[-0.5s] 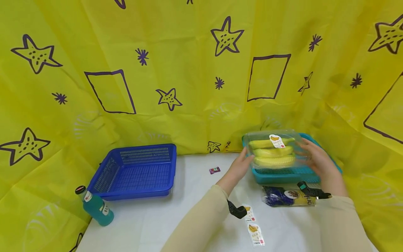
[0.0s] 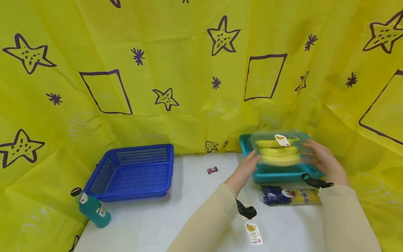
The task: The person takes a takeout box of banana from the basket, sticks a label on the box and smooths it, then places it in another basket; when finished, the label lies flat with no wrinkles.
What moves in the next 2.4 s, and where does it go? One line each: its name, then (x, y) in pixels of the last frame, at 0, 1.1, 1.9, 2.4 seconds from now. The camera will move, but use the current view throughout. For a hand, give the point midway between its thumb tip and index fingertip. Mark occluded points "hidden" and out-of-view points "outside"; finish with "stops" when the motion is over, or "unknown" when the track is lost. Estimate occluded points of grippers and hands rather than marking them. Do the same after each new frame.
clear takeout box of bananas: (280, 150) (277, 157) stops
right hand: (308, 142) (304, 150) (305, 152) (306, 154)

